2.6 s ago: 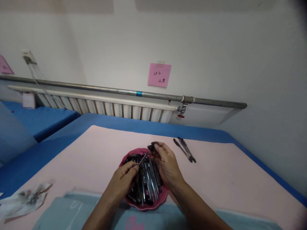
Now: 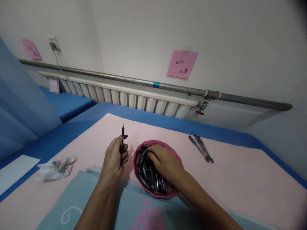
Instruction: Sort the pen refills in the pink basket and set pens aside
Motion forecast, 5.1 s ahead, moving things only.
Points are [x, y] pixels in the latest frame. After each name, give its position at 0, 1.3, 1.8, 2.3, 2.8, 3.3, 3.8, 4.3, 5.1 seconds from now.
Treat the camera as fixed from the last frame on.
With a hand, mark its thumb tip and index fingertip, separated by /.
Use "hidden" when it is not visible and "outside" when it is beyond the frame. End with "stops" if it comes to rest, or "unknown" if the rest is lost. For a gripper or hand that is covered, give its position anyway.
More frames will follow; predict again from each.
clear pen with black grip: [122, 139] [147, 155] [155, 159] [156, 163] [157, 166] [156, 171] [158, 166] [155, 161] [155, 161]
left hand: [124, 135]/[126, 137] [151, 151]/[149, 159] [156, 159]/[154, 166] [155, 163]/[153, 169] [158, 165]/[151, 173] [157, 167]/[146, 175] [160, 165]/[150, 172] [160, 159]/[153, 168] [158, 159]/[155, 168]
right hand: [150, 153]/[145, 153] [164, 153]/[164, 151] [168, 155]/[166, 152] [169, 158]/[168, 155] [170, 164]/[169, 156] [170, 170]/[166, 163] [168, 157]/[165, 156] [163, 157]/[162, 156] [164, 155]/[164, 156]

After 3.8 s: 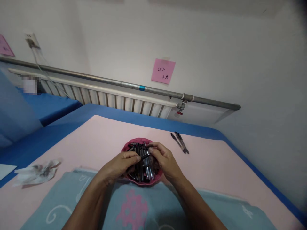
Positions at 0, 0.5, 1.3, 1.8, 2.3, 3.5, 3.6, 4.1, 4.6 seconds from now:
clear pen with black grip: [142, 158] [140, 154] [140, 154] [140, 154] [127, 143] [135, 149] [134, 146] [138, 150] [145, 152]
black pen cap: hidden hidden hidden hidden hidden [145, 151] [144, 151] [159, 141] [160, 141]
left hand: [143, 156]/[135, 164] [143, 151]/[138, 160] [142, 151]/[140, 160] [142, 152]/[141, 160] [129, 144]/[131, 149] [139, 148]/[132, 156] [137, 147]/[130, 155] [141, 150]/[134, 158] [143, 155]/[138, 163]

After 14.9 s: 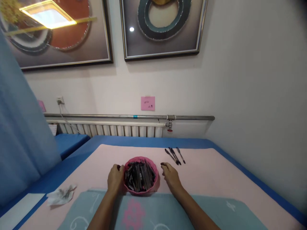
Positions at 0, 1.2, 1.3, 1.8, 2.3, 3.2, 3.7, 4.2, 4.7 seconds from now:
left hand: [121, 165]/[121, 169] [136, 162]/[138, 162] [136, 164]/[138, 163] [137, 166]/[138, 168] [139, 166]/[138, 165] [144, 173]/[143, 174] [143, 166]/[143, 169] [135, 156]/[132, 157] [135, 156]/[132, 159]
right hand: [163, 166]/[159, 165] [162, 159]/[160, 161] [162, 160]/[159, 162] [160, 161]/[157, 162] [160, 161]/[157, 163] [159, 167]/[157, 168] [159, 164]/[158, 165] [150, 171]/[148, 173] [151, 171]/[149, 172]

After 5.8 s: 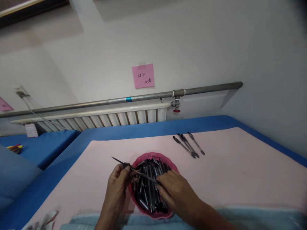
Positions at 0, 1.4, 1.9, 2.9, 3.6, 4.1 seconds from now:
thin pen refill: [126, 165] [132, 168] stops
clear pen barrel: [149, 178] [142, 177] [142, 178] [142, 179] [142, 178] [147, 177]
left hand: [131, 165]/[129, 167] [138, 168]/[138, 164] [139, 169]/[139, 161] [140, 169]/[141, 164] [140, 168]/[142, 166] [143, 171]/[142, 166]
right hand: [160, 183]/[159, 187] [180, 167]/[175, 169] [178, 182]/[171, 174] [177, 182]/[172, 181] [179, 182]/[172, 179] [161, 181]/[157, 183]

